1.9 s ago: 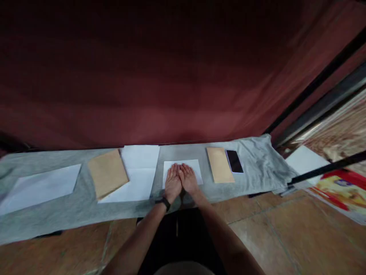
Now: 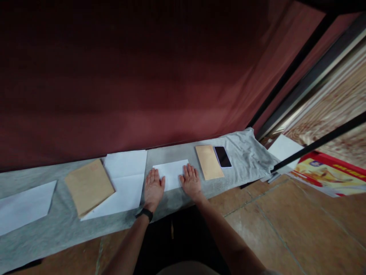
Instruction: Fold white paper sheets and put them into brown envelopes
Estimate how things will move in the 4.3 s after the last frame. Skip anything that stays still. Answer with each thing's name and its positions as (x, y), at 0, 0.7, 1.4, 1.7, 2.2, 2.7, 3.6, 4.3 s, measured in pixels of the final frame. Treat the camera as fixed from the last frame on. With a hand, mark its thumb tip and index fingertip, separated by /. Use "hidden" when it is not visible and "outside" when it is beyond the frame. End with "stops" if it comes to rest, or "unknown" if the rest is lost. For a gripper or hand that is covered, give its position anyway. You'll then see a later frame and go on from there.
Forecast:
folded white paper sheet: (172, 176) (173, 175) (171, 175) (172, 177) (176, 168) (173, 173) stops
left hand: (163, 179)/(156, 171) (168, 191)/(170, 183) (160, 194)/(167, 188) (162, 183)/(166, 173) (170, 188)/(166, 179) (157, 183)/(155, 170) (166, 177)/(158, 169) (171, 180)/(167, 171)
right hand: (181, 177)/(185, 167) (181, 190)/(181, 180) (170, 194)/(168, 184) (174, 179)/(168, 174) (183, 173)/(183, 173) (194, 178)/(197, 169) (183, 169)/(185, 161) (183, 183)/(185, 172)

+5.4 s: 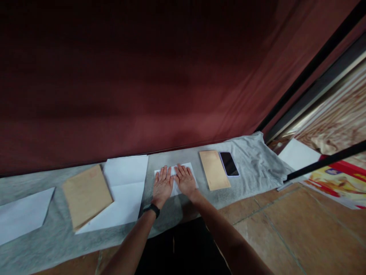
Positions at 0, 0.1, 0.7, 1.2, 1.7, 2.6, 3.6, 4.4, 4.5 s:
folded white paper sheet: (175, 180) (174, 179) (174, 181) (175, 180) (175, 180) (173, 186) stops
left hand: (170, 178)/(170, 168) (170, 177)/(168, 168) (165, 187)/(159, 177) (168, 202)/(163, 191) (165, 174)/(166, 167) unknown
right hand: (174, 176)/(174, 168) (178, 174)/(179, 166) (183, 177)/(185, 167) (188, 195)/(191, 182) (189, 195)/(192, 182) (188, 198)/(185, 186) (183, 207)/(181, 193) (173, 195)/(168, 189) (173, 190)/(168, 184)

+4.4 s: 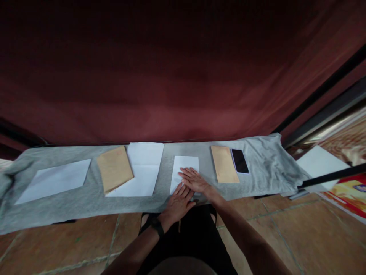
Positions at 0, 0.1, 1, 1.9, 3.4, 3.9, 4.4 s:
right hand: (183, 181)/(179, 175) (183, 176)/(180, 170) (193, 161)/(192, 158) (181, 189)/(179, 180) (194, 168)/(199, 161) (194, 178)/(197, 168) (187, 170)/(188, 163)

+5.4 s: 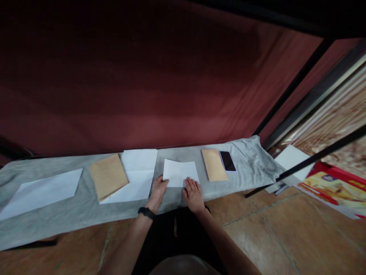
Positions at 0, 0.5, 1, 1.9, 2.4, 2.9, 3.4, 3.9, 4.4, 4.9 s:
folded white paper sheet: (180, 173) (182, 158) (180, 178) stops
right hand: (185, 191)/(185, 180) (187, 173)/(185, 167) (198, 189)/(197, 184) (192, 184)/(191, 185) (194, 184)/(194, 186) (183, 188)/(181, 180) (188, 188)/(189, 178) (191, 188)/(189, 179) (179, 182)/(180, 173) (187, 181)/(189, 171)

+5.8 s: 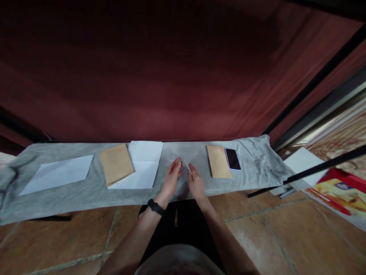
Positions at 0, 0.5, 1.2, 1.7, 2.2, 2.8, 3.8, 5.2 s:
left hand: (178, 164)/(179, 160) (174, 171)/(170, 157) (183, 178)/(182, 169) (181, 177)/(178, 168) (191, 171)/(188, 163) (179, 173)/(178, 164) (177, 171)/(171, 162) (193, 170)/(194, 162)
right hand: (189, 173)/(187, 165) (196, 169)/(195, 169) (185, 182)/(184, 173) (190, 181)/(191, 171) (191, 182)/(190, 172) (183, 173)/(183, 165) (189, 170)/(191, 162) (194, 182)/(190, 176)

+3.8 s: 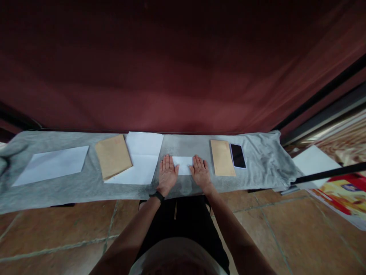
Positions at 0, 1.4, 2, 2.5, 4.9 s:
folded white paper sheet: (182, 165) (182, 165) (182, 166) (181, 166) (191, 165)
left hand: (178, 167)/(171, 157) (194, 166)/(196, 158) (191, 190)/(193, 175) (189, 193)/(189, 181) (179, 171)/(177, 156)
right hand: (191, 167)/(193, 158) (196, 180)/(192, 173) (196, 180)/(192, 174) (181, 178)/(177, 173) (201, 168)/(201, 167)

